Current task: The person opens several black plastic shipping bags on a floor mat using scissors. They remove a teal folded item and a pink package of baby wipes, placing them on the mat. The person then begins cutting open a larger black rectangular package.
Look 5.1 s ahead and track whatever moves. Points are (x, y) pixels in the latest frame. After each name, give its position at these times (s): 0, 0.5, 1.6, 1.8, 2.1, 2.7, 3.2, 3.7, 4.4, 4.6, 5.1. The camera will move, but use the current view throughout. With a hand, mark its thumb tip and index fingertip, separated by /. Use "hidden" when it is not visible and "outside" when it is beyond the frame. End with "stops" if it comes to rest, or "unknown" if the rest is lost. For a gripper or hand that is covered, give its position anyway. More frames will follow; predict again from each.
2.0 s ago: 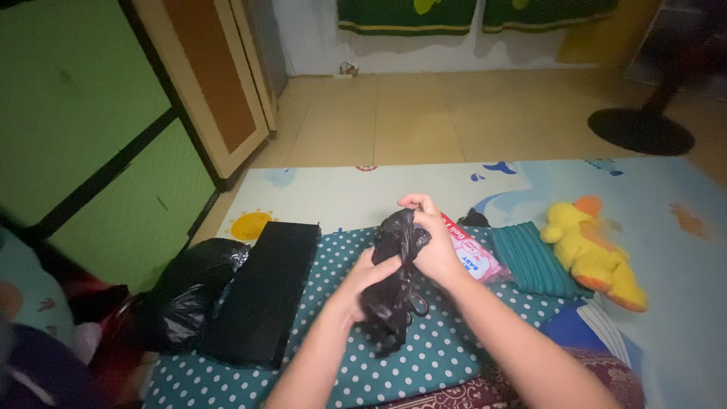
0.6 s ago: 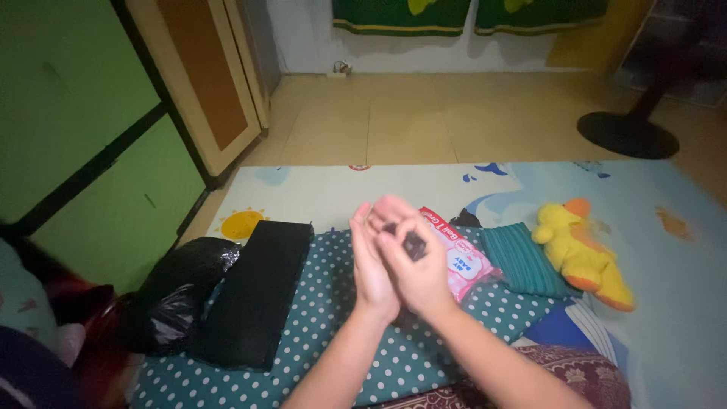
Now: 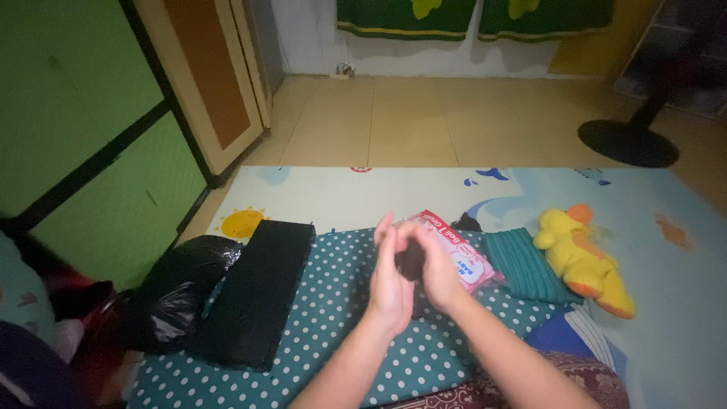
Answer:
crumpled black plastic bag: (410, 260) (392, 246) (483, 222) (476, 224) (473, 207) (366, 220) stops
black rectangular package: (257, 293) (257, 293) (257, 293) (257, 293) (257, 293) (251, 288) (295, 300) (329, 278) (327, 272) (329, 268) (328, 274)
left hand: (386, 237)/(395, 218) (380, 242)/(404, 235) (384, 245)/(409, 238) (389, 245)/(414, 242) (395, 251)/(418, 249) (310, 257)/(294, 232) (323, 309)/(305, 265) (303, 259)/(323, 243) (279, 252)/(310, 241) (275, 258)/(269, 250) (313, 281)/(285, 242)
right hand: (415, 234)/(398, 245) (395, 254)/(395, 219) (495, 233)/(479, 211) (487, 237)/(478, 215) (490, 216)/(484, 202) (370, 270)/(360, 251) (335, 315)/(336, 274) (350, 316)/(342, 277) (359, 320)/(357, 274) (370, 307)/(365, 267) (377, 319)/(368, 293)

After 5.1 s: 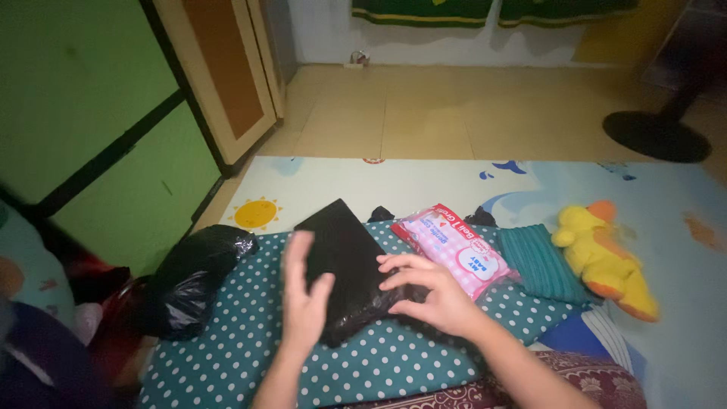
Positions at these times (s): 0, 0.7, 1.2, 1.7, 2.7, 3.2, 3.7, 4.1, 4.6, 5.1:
black rectangular package: (344, 269) (343, 260) (342, 274) (342, 274) (331, 269) (331, 268) (333, 268) (330, 278) stops
black and orange scissors: (422, 299) (422, 299) (422, 299) (422, 299) (422, 299) (422, 299) (398, 284) (405, 288) (424, 317) (423, 324)
left hand: (329, 275)/(301, 236) (369, 297)/(370, 288) (386, 271)/(379, 255) (384, 274)/(378, 264) (368, 260)/(363, 252) (373, 267)/(367, 255) (361, 259)/(363, 251) (374, 298)/(376, 284) (374, 302)/(371, 293) (374, 287)/(372, 286)
right hand: (393, 316)/(385, 290) (401, 315)/(390, 280) (397, 283)/(400, 281) (397, 289)/(400, 289) (386, 297)/(386, 287) (385, 298)/(390, 297) (407, 282)/(409, 288) (415, 286)/(409, 287) (430, 321)/(412, 313) (441, 313)/(409, 331)

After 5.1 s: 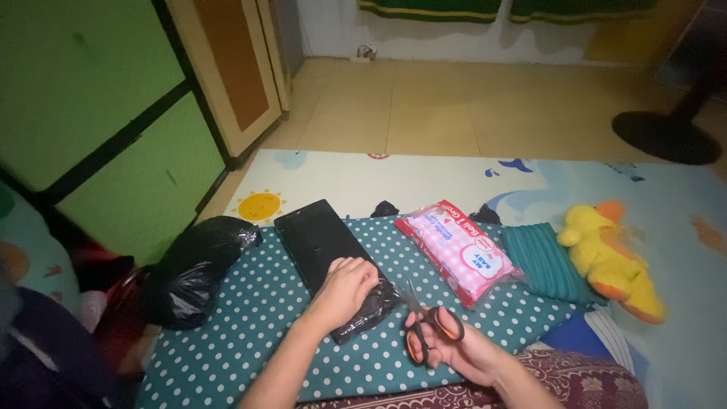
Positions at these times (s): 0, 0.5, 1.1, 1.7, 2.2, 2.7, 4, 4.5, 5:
black and orange scissors: (424, 318) (420, 324) (411, 315) (426, 319) (425, 320) (417, 299) (403, 294) (394, 299) (393, 305)
left hand: (375, 281)/(373, 280) (375, 290)/(373, 288) (376, 290)/(374, 287) (385, 295)/(379, 281) (378, 290)/(377, 281) (374, 286)/(374, 281) (370, 292)/(367, 290) (345, 248)/(356, 254) (342, 242)/(356, 251)
right hand: (441, 308)/(409, 325) (433, 312)/(410, 334) (412, 302)/(401, 322) (430, 311)/(416, 325) (428, 313)/(416, 326) (424, 313)/(430, 303) (424, 305)/(414, 285) (409, 319)/(407, 302) (395, 323)/(397, 296)

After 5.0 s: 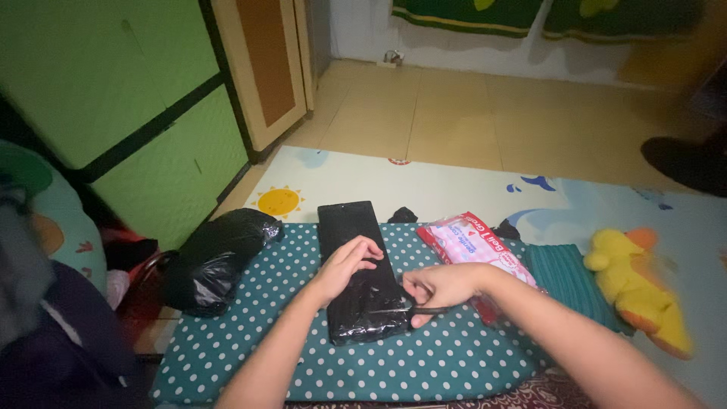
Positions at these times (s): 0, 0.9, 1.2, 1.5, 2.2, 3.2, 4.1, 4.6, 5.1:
black rectangular package: (360, 273) (371, 269) (372, 269) (371, 271) (367, 271) (358, 249) (358, 245) (357, 242) (358, 260)
black and orange scissors: (411, 310) (402, 312) (395, 316) (388, 316) (361, 308) (358, 300) (360, 304) (355, 296) (371, 294)
left hand: (364, 243)/(377, 252) (350, 250)/(348, 229) (345, 247)/(350, 230) (341, 246)/(349, 231) (307, 242)/(306, 228) (332, 294)/(314, 265) (319, 291)/(297, 265) (312, 279)/(295, 259) (318, 289)/(303, 263)
right hand: (412, 329)/(415, 302) (400, 325)/(414, 309) (392, 327)/(405, 311) (383, 329)/(397, 308) (357, 321)/(374, 301) (353, 315)/(369, 299) (358, 322)/(370, 306) (347, 306)/(360, 298) (362, 299)/(371, 299)

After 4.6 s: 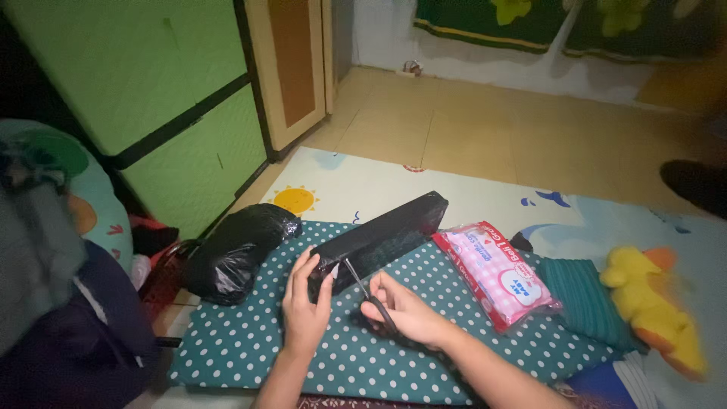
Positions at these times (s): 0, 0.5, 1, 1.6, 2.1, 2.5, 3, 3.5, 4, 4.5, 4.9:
black rectangular package: (375, 243) (375, 261) (376, 267) (379, 267) (377, 266) (377, 268) (375, 274) (373, 256) (387, 262) (387, 246) (383, 248)
black and orange scissors: (370, 297) (386, 295) (399, 313) (400, 326) (380, 319) (372, 314) (395, 292) (441, 307) (466, 330) (470, 330) (460, 310)
left hand: (330, 277)/(314, 256) (334, 287)/(321, 261) (347, 318)/(340, 300) (338, 304)/(341, 299) (335, 304)/(338, 299) (335, 307)/(337, 301) (345, 320)/(341, 308) (397, 303)/(398, 295) (424, 294)/(427, 296) (431, 270)/(437, 250) (428, 260)/(424, 258)
right hand: (362, 305)/(374, 298) (378, 299)/(385, 300) (393, 316)/(396, 321) (394, 328)/(401, 331) (373, 322)/(388, 326) (363, 319)/(384, 318) (385, 292)/(397, 300) (436, 300)/(435, 311) (470, 322)/(462, 340) (478, 320)/(462, 335) (468, 297)/(450, 312)

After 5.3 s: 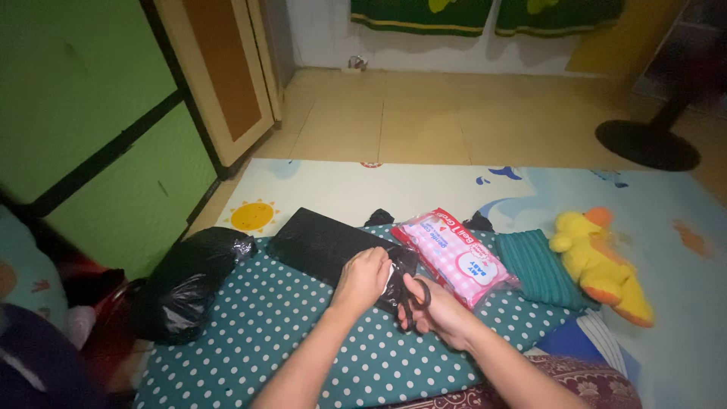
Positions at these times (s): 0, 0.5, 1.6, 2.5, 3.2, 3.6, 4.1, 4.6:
black rectangular package: (341, 258) (344, 262) (340, 266) (338, 276) (335, 277) stops
black and orange scissors: (407, 293) (412, 285) (418, 288) (389, 333) (382, 324) (379, 330) (378, 322) (377, 310)
left hand: (388, 261)/(382, 262) (395, 267)/(388, 269) (388, 281)/(383, 280) (359, 312)/(354, 309) (360, 315)/(354, 313) (358, 315)/(351, 313) (356, 316)/(352, 313) (361, 320)/(354, 317)
right hand: (408, 274)/(403, 296) (415, 270)/(405, 287) (419, 270)/(415, 292) (380, 317)/(382, 337) (374, 317)/(380, 331) (367, 315)/(376, 335) (363, 308)/(372, 324) (363, 301)/(375, 317)

